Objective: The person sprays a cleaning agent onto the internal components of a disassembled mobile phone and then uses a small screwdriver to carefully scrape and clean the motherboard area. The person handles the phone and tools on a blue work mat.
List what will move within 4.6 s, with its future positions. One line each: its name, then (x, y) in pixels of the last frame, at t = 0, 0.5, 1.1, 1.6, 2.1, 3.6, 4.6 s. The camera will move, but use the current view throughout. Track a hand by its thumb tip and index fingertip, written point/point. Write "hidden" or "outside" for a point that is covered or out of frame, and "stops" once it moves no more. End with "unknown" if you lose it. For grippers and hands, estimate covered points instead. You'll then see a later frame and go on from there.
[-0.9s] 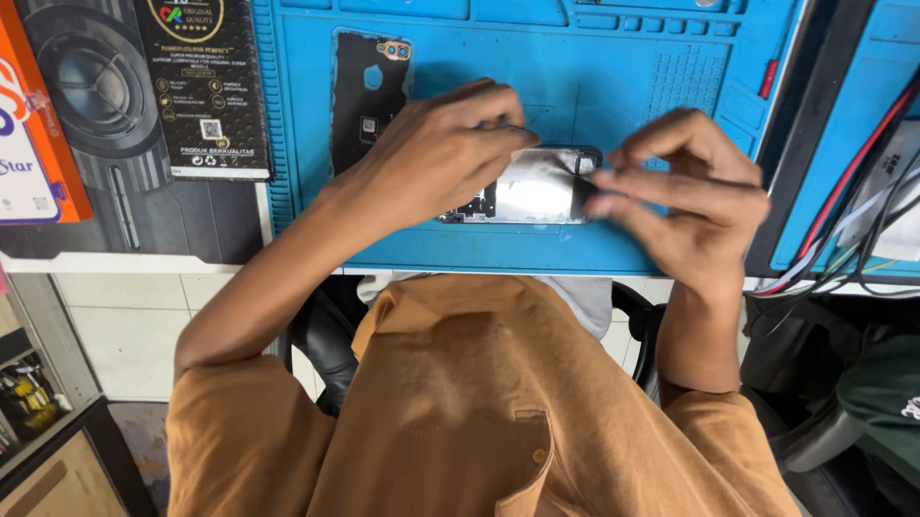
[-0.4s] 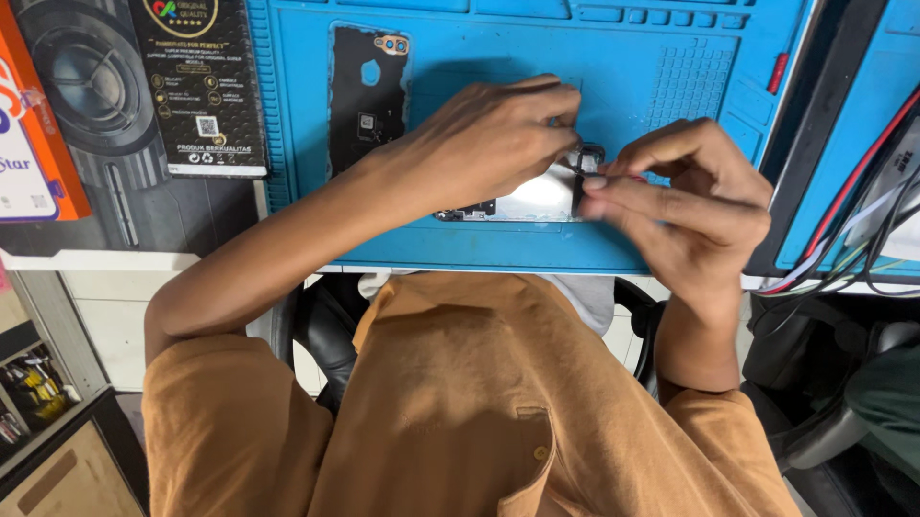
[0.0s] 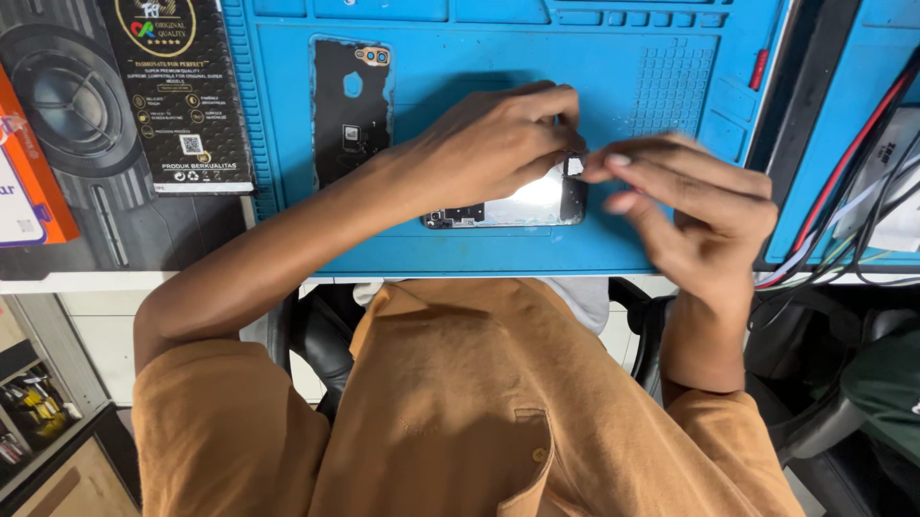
small red-capped screwdriver: (598, 168) (600, 182) (603, 178) (607, 175) (616, 163) (635, 192) (605, 197)
left hand: (570, 164)/(579, 153) (569, 170)/(578, 161) (565, 167)/(570, 159) (559, 171)/(574, 157) (556, 196)/(568, 172) (373, 155)/(377, 138) (522, 239)/(551, 124)
right hand: (615, 192)/(619, 165) (617, 190)/(615, 172) (617, 172)/(625, 162) (607, 172)/(619, 143) (618, 152)/(642, 122) (610, 191)/(678, 156) (613, 190)/(614, 185)

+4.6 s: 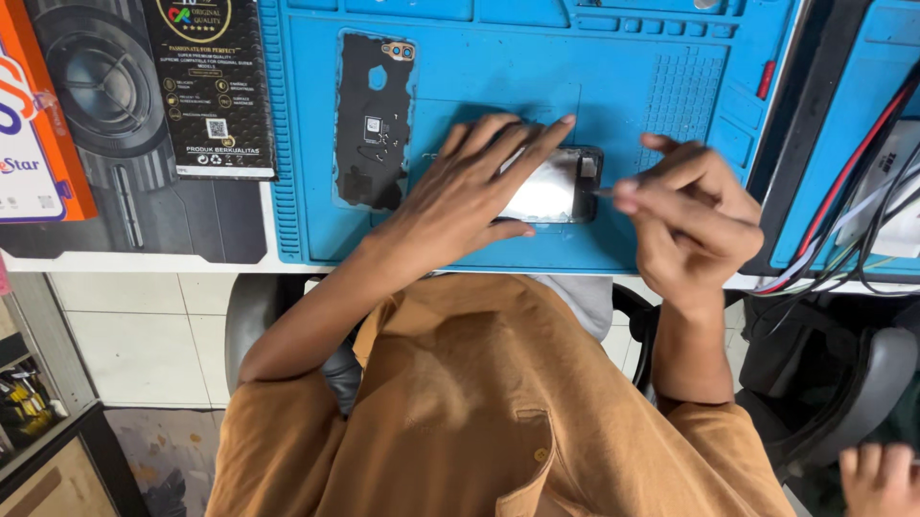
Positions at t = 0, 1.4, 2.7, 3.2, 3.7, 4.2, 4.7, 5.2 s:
small red-capped screwdriver: (612, 192) (620, 189) (655, 191) (649, 189) (653, 202) (611, 220) (632, 211) (632, 212)
left hand: (528, 238)/(560, 123) (571, 215)/(587, 166) (556, 205)/(577, 188) (493, 172)/(484, 166) (379, 166)/(376, 156) (450, 165)/(439, 143) (551, 181)/(558, 152) (556, 187)/(572, 154)
right hand: (620, 186)/(621, 180) (628, 180)/(636, 157) (628, 196)/(707, 153) (617, 191)/(685, 147) (609, 199)/(689, 173) (616, 226)/(616, 217) (646, 213)/(646, 194) (623, 225)/(667, 185)

